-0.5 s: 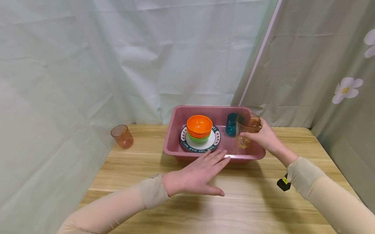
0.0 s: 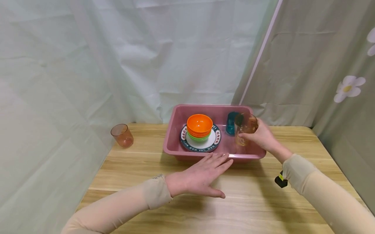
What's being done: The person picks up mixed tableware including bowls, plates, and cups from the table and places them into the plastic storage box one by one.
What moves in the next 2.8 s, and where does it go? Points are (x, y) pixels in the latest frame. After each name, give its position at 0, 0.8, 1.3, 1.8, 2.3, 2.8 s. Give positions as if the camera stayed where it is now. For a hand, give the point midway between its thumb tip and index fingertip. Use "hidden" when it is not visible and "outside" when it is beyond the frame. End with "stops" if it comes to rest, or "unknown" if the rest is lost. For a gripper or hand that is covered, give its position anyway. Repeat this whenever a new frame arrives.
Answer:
tall amber transparent cup: (244, 130) (235, 136) (236, 133) stops
right hand: (239, 127) (229, 132) (230, 130) (232, 126) (240, 122) (242, 131)

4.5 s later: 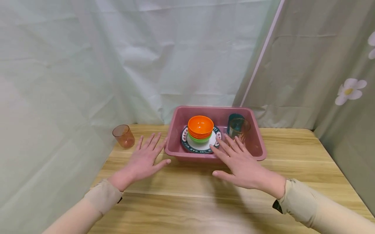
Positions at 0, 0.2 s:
right hand: (205, 160) (197, 159)

